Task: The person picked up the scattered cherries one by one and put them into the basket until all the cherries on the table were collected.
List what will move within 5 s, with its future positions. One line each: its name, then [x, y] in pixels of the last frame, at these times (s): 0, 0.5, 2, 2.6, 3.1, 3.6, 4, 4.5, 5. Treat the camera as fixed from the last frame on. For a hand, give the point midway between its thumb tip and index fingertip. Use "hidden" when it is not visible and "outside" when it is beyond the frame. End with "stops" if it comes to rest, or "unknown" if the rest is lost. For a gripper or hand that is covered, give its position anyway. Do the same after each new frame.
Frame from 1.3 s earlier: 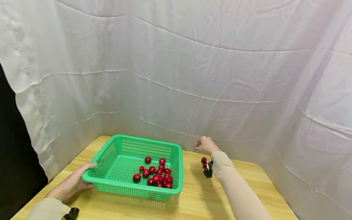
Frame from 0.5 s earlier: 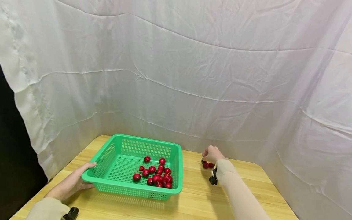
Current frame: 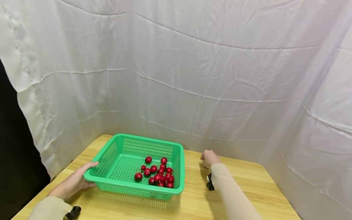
single red cherry: hidden hidden hidden hidden [205, 170] [198, 161] [195, 155] [187, 148] [175, 144]
right hand: [204, 161] [203, 162] [206, 167] [207, 168] [202, 164] [199, 155] [197, 150] [192, 144] [180, 139]

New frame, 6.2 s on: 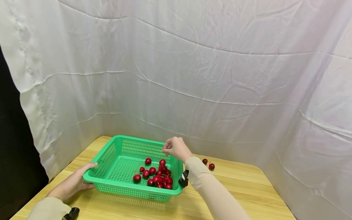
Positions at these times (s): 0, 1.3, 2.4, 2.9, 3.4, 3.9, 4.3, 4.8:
pair of red cherries: [208, 164] [208, 164] [208, 164] [208, 164] [207, 163] [206, 162] [203, 158] [200, 152]
right hand: [164, 152] [208, 154] [211, 166] [210, 167] [210, 166] [208, 165] [206, 160] [203, 155]

